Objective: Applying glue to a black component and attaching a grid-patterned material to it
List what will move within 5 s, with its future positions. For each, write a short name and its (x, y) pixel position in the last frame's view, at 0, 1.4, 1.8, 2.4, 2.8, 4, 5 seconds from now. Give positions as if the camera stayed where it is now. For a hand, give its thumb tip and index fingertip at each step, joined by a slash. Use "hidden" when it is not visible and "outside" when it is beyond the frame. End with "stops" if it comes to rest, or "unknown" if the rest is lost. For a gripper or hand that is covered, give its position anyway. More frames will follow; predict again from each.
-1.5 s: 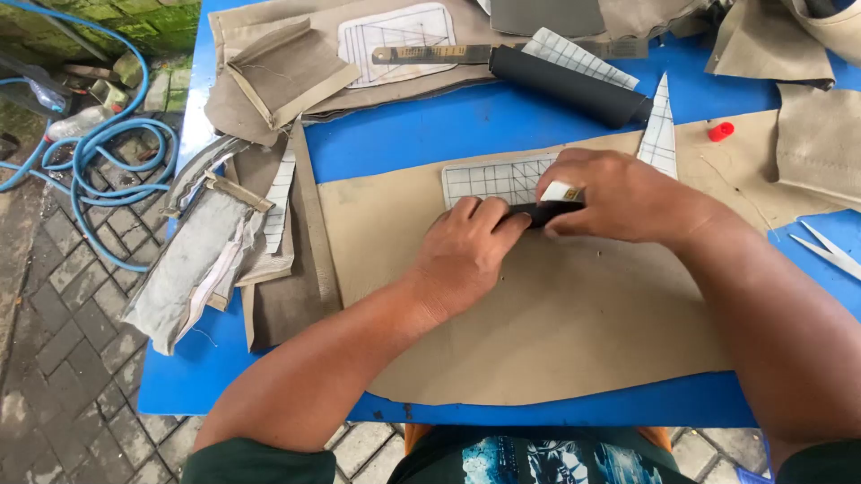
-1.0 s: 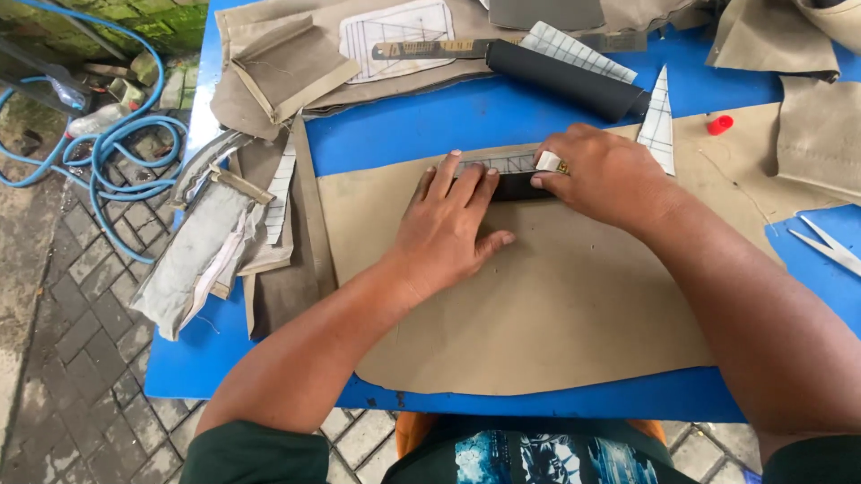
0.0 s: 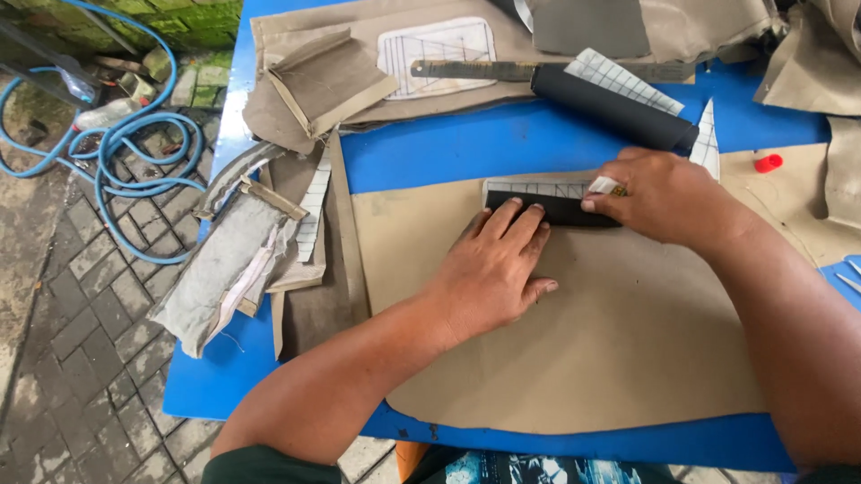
black sheet with white grid-patterned backing: (554, 203) (505, 241) (544, 238) (543, 234) (560, 250) (525, 273) (523, 269)
white glue tube: (607, 187) (495, 200) (581, 198) (578, 204) (582, 250) (602, 188) (589, 237)
left hand: (553, 285)/(542, 224) (577, 341)/(563, 263) (588, 348)/(561, 258) (583, 346)/(566, 253) (555, 284)/(554, 232) (524, 248)/(511, 182) (517, 244)/(499, 181)
right hand: (588, 203)/(596, 193) (488, 208)/(481, 188) (578, 204)/(568, 196) (567, 216)/(574, 215) (588, 266)/(573, 238) (584, 192)/(575, 181) (558, 248)/(549, 250)

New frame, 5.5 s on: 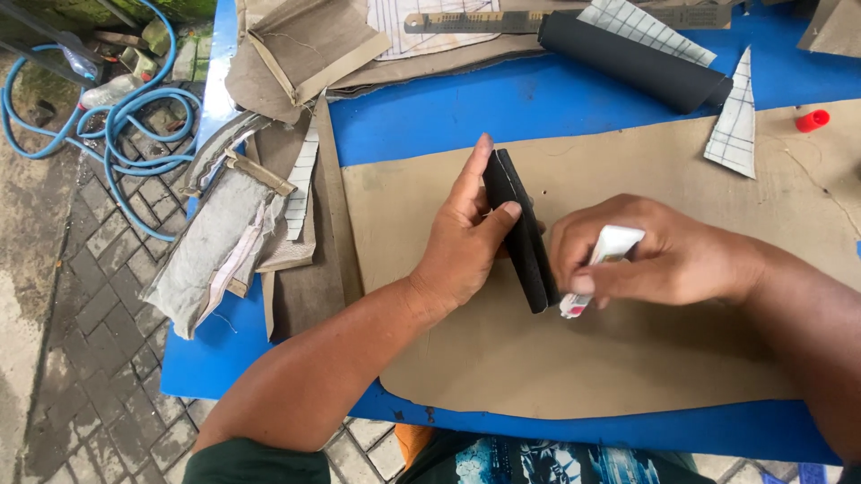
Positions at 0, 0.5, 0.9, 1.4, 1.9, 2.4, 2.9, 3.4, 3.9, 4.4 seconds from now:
black sheet with white grid-patterned backing: (521, 233) (533, 251) (524, 233) (516, 229) (519, 234) (509, 227) (522, 234) (545, 191) (536, 218) (555, 215)
white glue tube: (601, 262) (609, 172) (593, 249) (569, 226) (574, 209) (572, 229) (578, 234) (629, 145) (569, 244) (559, 287)
left hand: (516, 205)/(480, 137) (533, 231)/(521, 154) (519, 207)/(487, 136) (506, 191)/(498, 162) (496, 180)/(500, 183) (474, 167)/(484, 159) (496, 169)/(503, 163) (507, 197)/(500, 153) (488, 167)/(454, 210) (536, 262)/(524, 263)
right hand: (565, 286)/(580, 297) (588, 179)/(575, 167) (558, 261)/(563, 274) (542, 268)/(558, 246) (530, 259)/(559, 233) (557, 271)/(558, 259) (567, 273)/(589, 255) (590, 174)/(637, 164) (565, 282)/(555, 219) (570, 296)/(575, 273)

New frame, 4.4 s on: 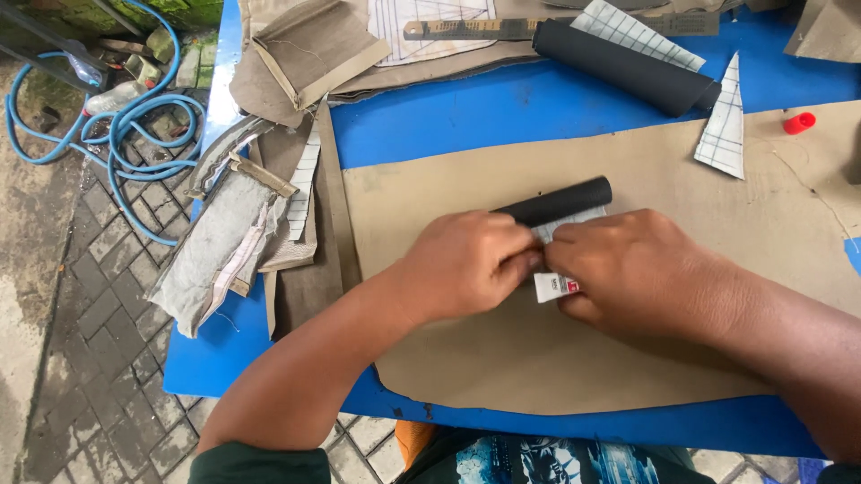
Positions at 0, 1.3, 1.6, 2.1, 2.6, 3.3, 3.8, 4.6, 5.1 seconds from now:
black sheet with white grid-patterned backing: (552, 215) (548, 210) (549, 209) (549, 210) (547, 212) (544, 217) (545, 203) (546, 203) (547, 185)
white glue tube: (557, 286) (552, 276) (538, 305) (559, 299) (619, 269) (632, 301) (621, 245) (629, 236) (530, 243)
left hand: (534, 260)/(522, 262) (486, 334)/(540, 246) (487, 327)/(541, 245) (496, 337)/(541, 244) (492, 333)/(541, 240) (532, 363)/(524, 304) (518, 289)/(509, 260) (572, 391)/(560, 282) (580, 426)/(550, 301)
right hand: (567, 295)/(572, 273) (528, 309)/(515, 291) (518, 337)/(502, 322) (548, 329)/(531, 324) (612, 308)/(601, 297) (617, 325)/(606, 304) (621, 269)/(612, 254) (612, 270)/(632, 233) (506, 270)/(509, 250)

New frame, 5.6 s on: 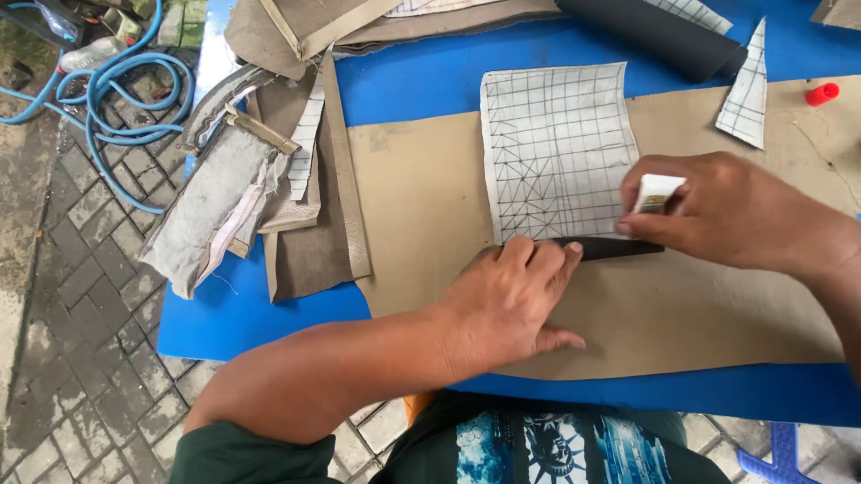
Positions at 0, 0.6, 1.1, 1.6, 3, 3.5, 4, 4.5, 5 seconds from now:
black sheet with white grid-patterned backing: (562, 165) (559, 155) (561, 149) (556, 118) (556, 135) (564, 182) (563, 138) (567, 183) (567, 178)
white glue tube: (652, 199) (651, 206) (647, 181) (526, 171) (615, 183) (617, 240) (527, 180) (616, 187) (630, 224)
left hand: (583, 346)/(575, 244) (531, 235)/(543, 210) (588, 332)/(570, 229) (581, 356)/(564, 240) (531, 205)/(522, 197) (592, 345)/(569, 238) (592, 348)/(566, 235) (591, 344)/(570, 238) (538, 277)/(552, 224)
right hand: (624, 230)/(631, 216) (621, 224)/(625, 214) (616, 211)/(659, 179) (507, 177)/(507, 172) (618, 186)/(604, 170) (608, 250)/(603, 232) (513, 192)/(503, 174) (599, 202)/(597, 206) (615, 243)/(614, 222)

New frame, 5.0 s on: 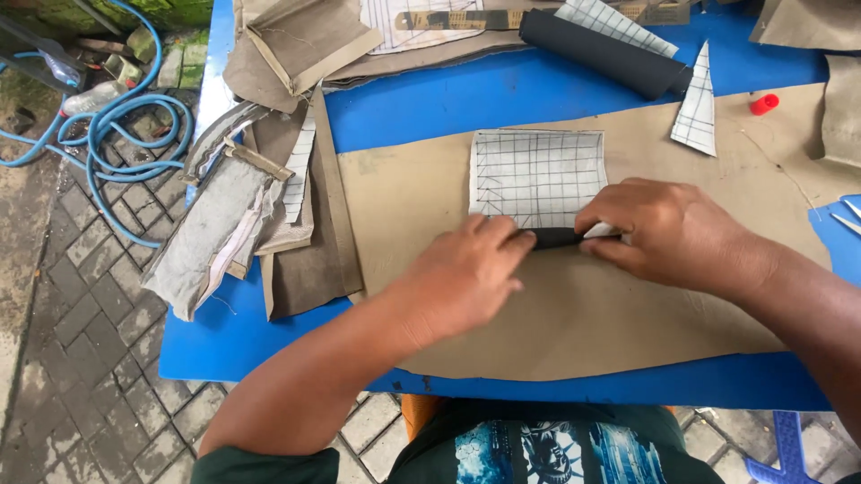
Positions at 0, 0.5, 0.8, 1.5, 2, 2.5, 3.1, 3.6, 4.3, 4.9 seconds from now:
black sheet with white grid-patterned backing: (540, 191) (536, 182) (526, 184) (538, 181) (536, 174) (531, 165) (532, 188) (517, 210) (532, 185) (537, 178)
white glue tube: (600, 230) (586, 193) (557, 167) (589, 164) (599, 201) (579, 180) (579, 157) (489, 172) (574, 203) (574, 151)
left hand: (518, 283)/(528, 233) (551, 279)/(535, 216) (564, 320)/(532, 217) (559, 305)/(532, 221) (491, 216)/(525, 197) (519, 226)/(528, 183) (545, 289)/(524, 209) (558, 310)/(521, 208) (493, 222)/(515, 214) (560, 273)/(531, 192)
right hand: (588, 248)/(585, 229) (580, 212)/(585, 194) (541, 183)/(513, 163) (581, 170)/(572, 165) (575, 218)/(569, 199) (568, 182)/(556, 165) (552, 167)/(543, 146) (472, 171)/(471, 176) (559, 235)/(552, 203) (548, 159)/(565, 158)

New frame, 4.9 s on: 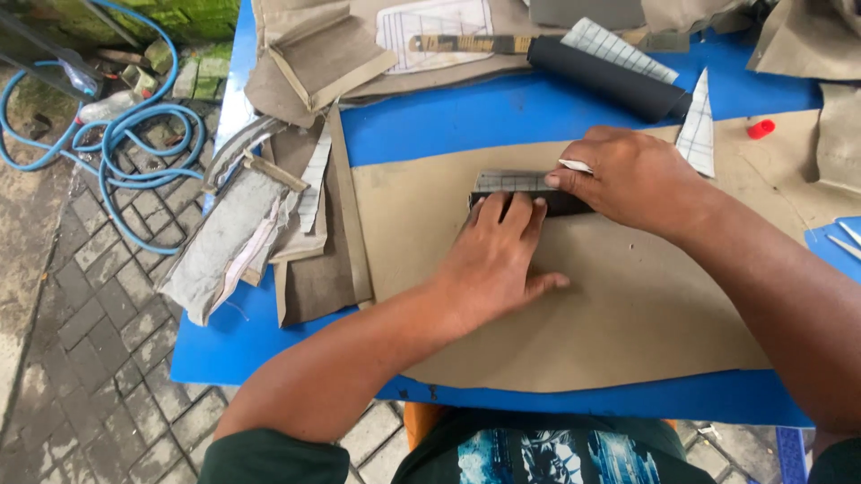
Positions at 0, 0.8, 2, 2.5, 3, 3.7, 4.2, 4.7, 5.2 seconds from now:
black sheet with white grid-patterned backing: (541, 192) (540, 197) (549, 181) (552, 180) (564, 167) (553, 157) (545, 132) (533, 138) (551, 188)
white glue tube: (576, 167) (541, 153) (587, 157) (589, 163) (624, 135) (625, 112) (606, 117) (580, 156) (580, 201)
left hand: (562, 284)/(535, 205) (565, 288)/(533, 208) (517, 188)/(519, 177) (529, 192)/(529, 184) (541, 178)/(534, 175) (537, 178)/(534, 185) (512, 156)/(524, 136) (518, 134)/(512, 156) (485, 267)/(492, 237)
right hand: (551, 174)/(567, 173) (525, 168)/(527, 162) (563, 176)/(568, 166) (569, 191)/(565, 176) (594, 163)/(579, 153) (585, 138)/(584, 81) (569, 119)/(582, 83) (547, 225)/(544, 145) (576, 236)/(541, 198)

